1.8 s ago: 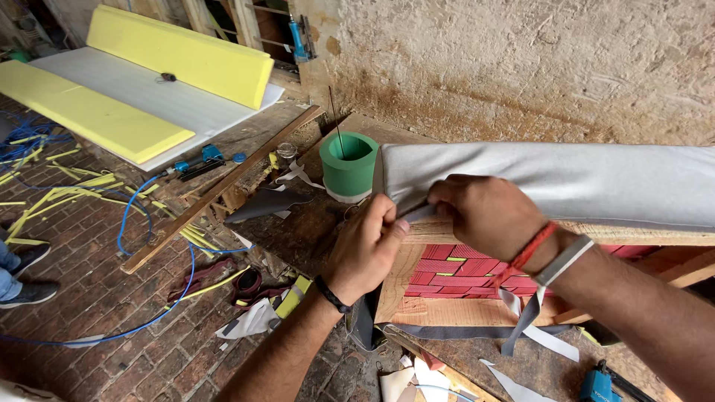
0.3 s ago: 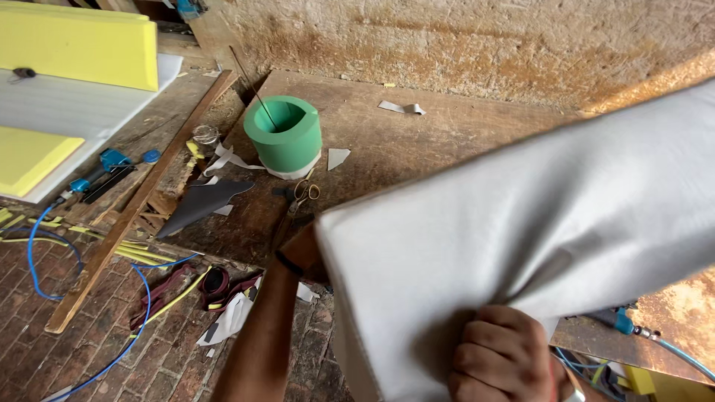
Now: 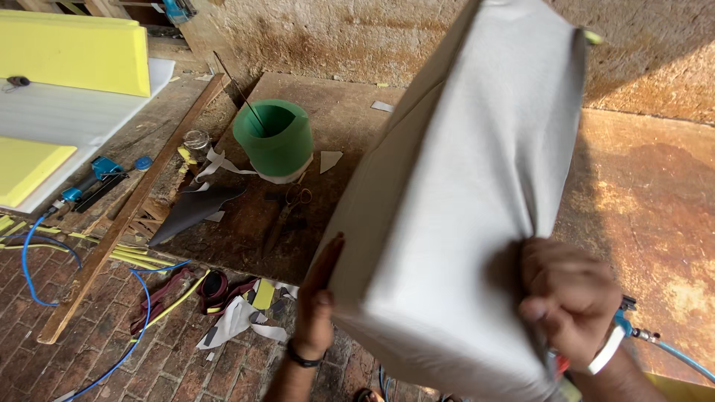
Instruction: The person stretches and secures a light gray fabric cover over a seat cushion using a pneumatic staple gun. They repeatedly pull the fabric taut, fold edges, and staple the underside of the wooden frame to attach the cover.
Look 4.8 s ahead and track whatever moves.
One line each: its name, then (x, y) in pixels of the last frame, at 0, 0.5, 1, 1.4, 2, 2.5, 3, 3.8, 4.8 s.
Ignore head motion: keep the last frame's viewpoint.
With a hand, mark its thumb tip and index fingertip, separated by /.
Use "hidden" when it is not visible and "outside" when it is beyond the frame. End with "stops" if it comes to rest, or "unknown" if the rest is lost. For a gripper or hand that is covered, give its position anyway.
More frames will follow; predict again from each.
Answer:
light gray upholstered seat cushion: (458, 201) (436, 234) (424, 244) (422, 250) (433, 274) (438, 277) (419, 271) (414, 260) (500, 232)
left hand: (319, 283)/(343, 244) (422, 316)/(421, 291) (302, 239)/(294, 224) (411, 289)/(402, 258) (507, 331)/(514, 301) (493, 327)/(490, 294) (487, 349)/(478, 311) (448, 330)/(428, 291) (514, 356)/(464, 304)
right hand: (524, 300)/(547, 313) (536, 316)/(526, 305) (499, 353)/(496, 349) (491, 356)/(481, 345) (534, 358)/(492, 339) (524, 337)/(489, 322) (508, 336)/(486, 340) (503, 350)/(484, 348) (565, 309)/(556, 324)

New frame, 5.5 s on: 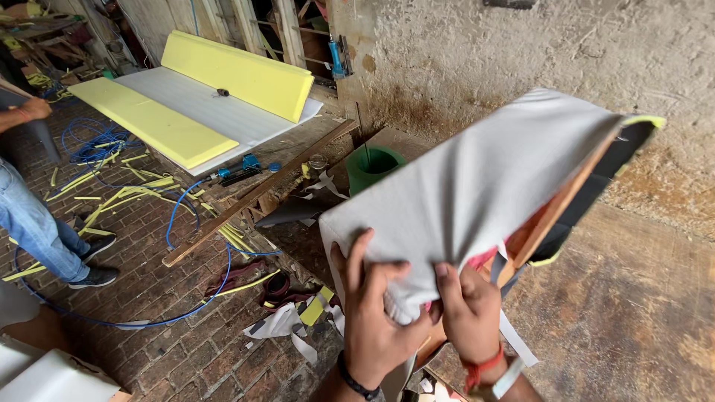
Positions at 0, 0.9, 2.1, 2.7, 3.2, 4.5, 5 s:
light gray upholstered seat cushion: (475, 212) (516, 243) (509, 252) (519, 285) (504, 246) (532, 283) (521, 273)
left hand: (427, 307)/(395, 266) (338, 259)/(336, 251) (390, 258)/(390, 217) (359, 293)/(367, 247) (360, 278)/(368, 233) (370, 315)/(383, 252) (650, 294)/(647, 211)
right hand: (438, 267)/(433, 292) (389, 252)/(382, 240) (418, 302)/(409, 287) (567, 401)/(590, 391) outside/(566, 395) outside/(543, 387) outside

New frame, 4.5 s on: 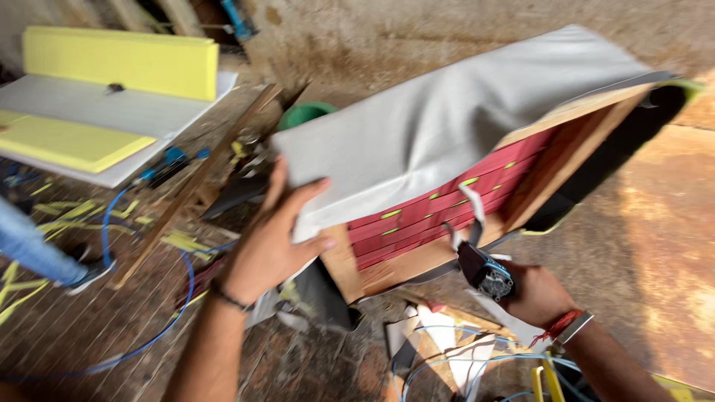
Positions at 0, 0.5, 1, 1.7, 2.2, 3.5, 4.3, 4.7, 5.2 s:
light gray upholstered seat cushion: (458, 168) (448, 164) (450, 150) (464, 136) (464, 139) (480, 138) (433, 155) (437, 152) (423, 158)
blue pneumatic staple gun: (489, 277) (613, 291) (663, 252) (663, 252) (663, 252) (663, 252) (663, 252) (597, 300) (591, 280)
left hand: (330, 242)/(325, 181) (549, 153)/(535, 84) (546, 83)/(544, 84) (553, 108)/(559, 112) (572, 121)/(560, 117) (585, 11)/(553, 38) (587, 122)/(595, 89) (582, 127)/(598, 86) (591, 126)/(609, 81)
right hand: (497, 298)/(492, 262) (578, 302)/(580, 267) (594, 92)/(597, 81) (632, 95)/(583, 122) (601, 111)/(584, 134) (637, 130)/(611, 150) (561, 166)/(547, 179) (561, 314)/(594, 284) (570, 284)/(576, 288)

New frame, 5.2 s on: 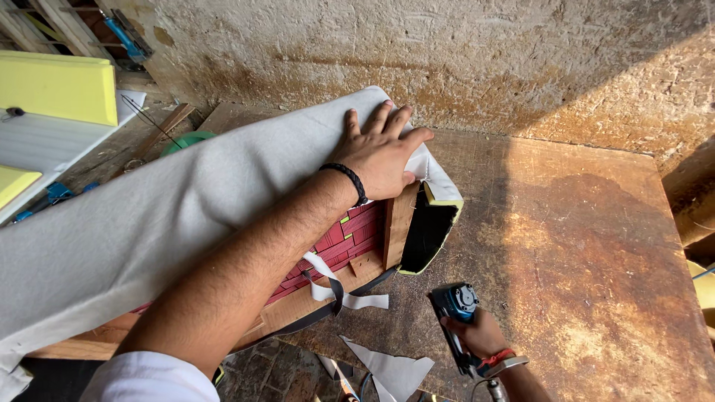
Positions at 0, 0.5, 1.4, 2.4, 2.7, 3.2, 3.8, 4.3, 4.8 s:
light gray upholstered seat cushion: (229, 223) (231, 231) (251, 214) (263, 230) (258, 236) (276, 327) (333, 278) (327, 299) (344, 291)
blue pneumatic staple gun: (458, 318) (463, 214) (450, 301) (469, 337) stops
left hand: (410, 180)/(427, 132) (396, 182)/(433, 134) (290, 226)/(273, 163) (262, 258)/(245, 225) (264, 281)/(259, 274) (228, 282)/(244, 214) (182, 341)/(190, 324) (174, 336)/(161, 325) (224, 313)/(206, 290)
right hand: (442, 321)/(452, 323) (447, 244)/(456, 210) (433, 313)/(441, 280) (286, 256)/(281, 215) (292, 264)/(276, 248) outside/(329, 390) (424, 277)/(427, 274) (423, 352)/(422, 351) (444, 344)/(443, 334)

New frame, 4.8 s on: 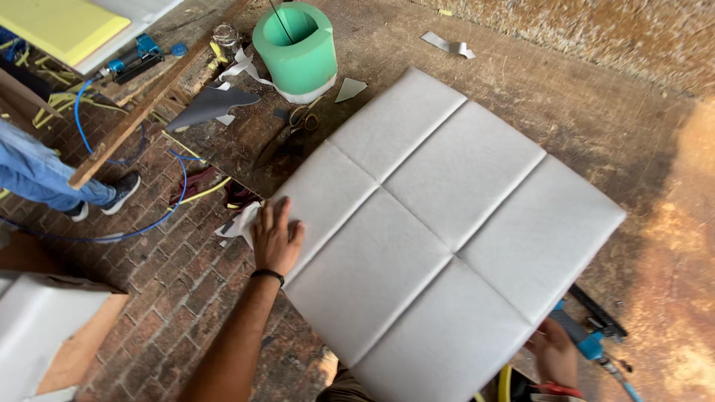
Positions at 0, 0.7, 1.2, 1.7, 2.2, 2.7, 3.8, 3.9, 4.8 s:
light gray upholstered seat cushion: (430, 234) (400, 237) (391, 234) (386, 229) (384, 230) (382, 230) (394, 236) (394, 236) (396, 222)
left hand: (301, 222)/(286, 194) (316, 144)/(321, 158) (428, 232)/(441, 198) (500, 301)/(529, 278) (495, 289)/(523, 267) (486, 302)/(519, 261) (451, 264)/(455, 220) (447, 268)/(450, 224) (524, 228)/(537, 196)
right hand: (526, 321)/(525, 308) (509, 331)/(528, 319) (519, 348)/(488, 315) (472, 333)/(485, 328) (479, 312)/(491, 310) (475, 297)/(477, 304) (513, 336)/(471, 297) (499, 337)/(470, 292) (471, 330)/(457, 286)

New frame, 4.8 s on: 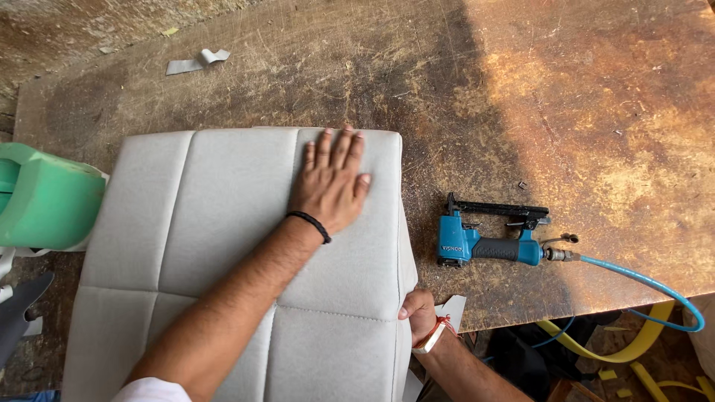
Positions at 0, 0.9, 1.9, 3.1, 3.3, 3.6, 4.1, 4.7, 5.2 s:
light gray upholstered seat cushion: (240, 279) (257, 281) (42, 288) outside outside outside outside outside outside
blue pneumatic staple gun: (489, 237) (489, 237) (489, 237) (489, 237) (489, 237) (489, 237) hidden hidden (435, 224)
left hand: (366, 174)/(354, 134) outside outside outside outside outside outside outside outside
right hand: (401, 307)/(362, 274) (407, 250)/(400, 252) outside outside outside outside outside (131, 203)/(111, 196) (406, 220)/(437, 171)

